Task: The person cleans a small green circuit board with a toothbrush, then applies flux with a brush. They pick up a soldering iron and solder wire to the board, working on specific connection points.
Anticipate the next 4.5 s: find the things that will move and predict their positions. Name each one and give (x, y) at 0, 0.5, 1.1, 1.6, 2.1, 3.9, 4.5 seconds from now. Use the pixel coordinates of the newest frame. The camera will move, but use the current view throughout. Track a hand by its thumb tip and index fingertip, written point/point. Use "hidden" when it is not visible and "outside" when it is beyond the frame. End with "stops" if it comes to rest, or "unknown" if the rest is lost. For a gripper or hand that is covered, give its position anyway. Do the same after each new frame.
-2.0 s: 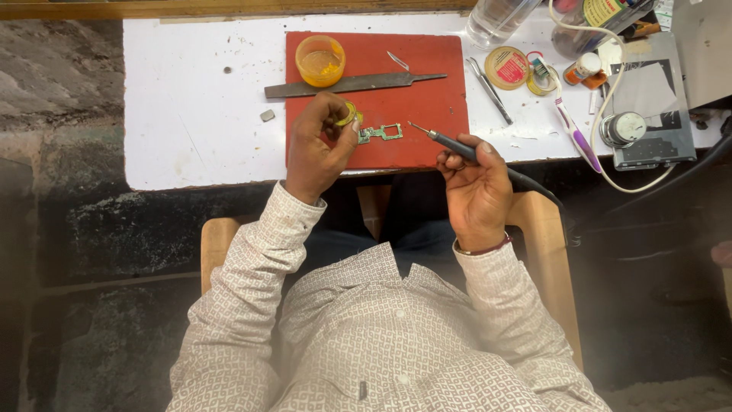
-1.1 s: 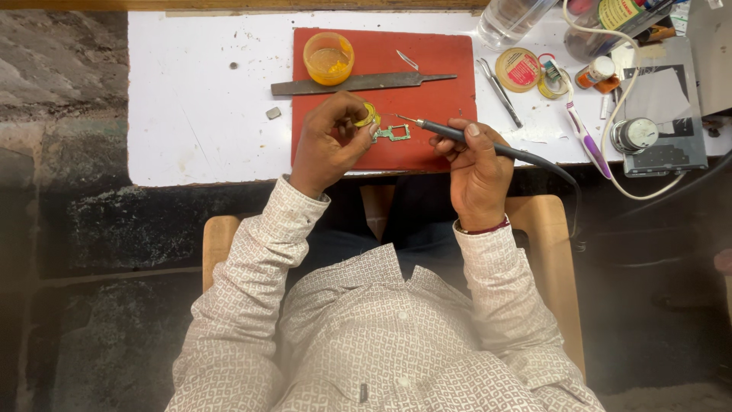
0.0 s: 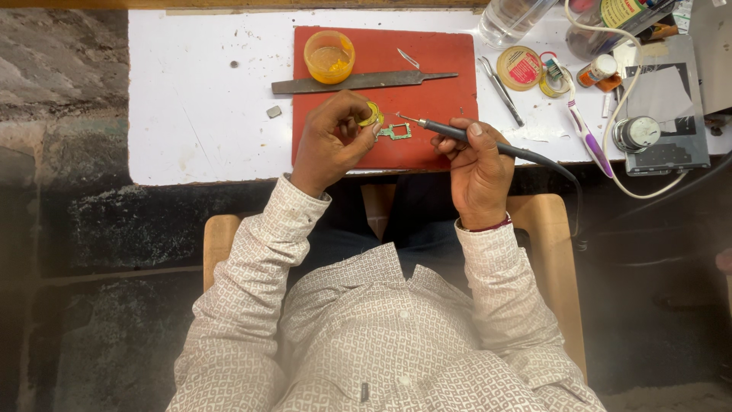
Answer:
black soldering iron: (471, 138) (474, 137) (474, 138) (475, 138) (474, 138) (499, 164) (473, 194)
yellow solder wire spool: (371, 114) (368, 112) (372, 115) (372, 115) (373, 115) (232, 94) (232, 94)

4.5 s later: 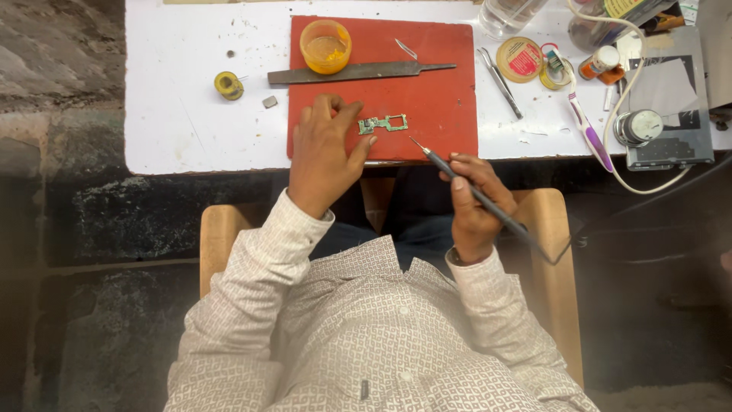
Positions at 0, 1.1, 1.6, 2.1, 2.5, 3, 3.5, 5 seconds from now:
black soldering iron: (469, 187) (438, 189) (437, 187) (437, 186) (437, 186) (437, 187) hidden (439, 188)
left hand: (371, 141)/(358, 108) (374, 131)/(369, 116) stops
right hand: (458, 176)/(456, 164) (421, 167)/(425, 158) stops

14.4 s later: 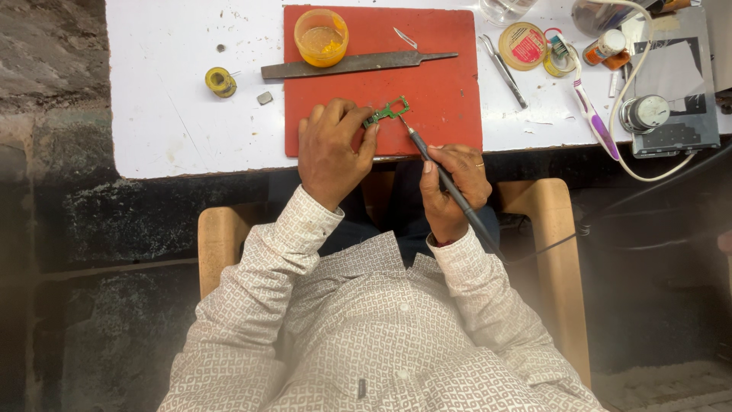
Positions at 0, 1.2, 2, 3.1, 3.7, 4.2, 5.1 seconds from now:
black soldering iron: (447, 181) (443, 184) (447, 180) (469, 161) stops
right hand: (428, 158)/(431, 151) (424, 160)/(427, 152) (428, 156)/(431, 148) (446, 146)/(450, 136) (438, 149)/(441, 140) stops

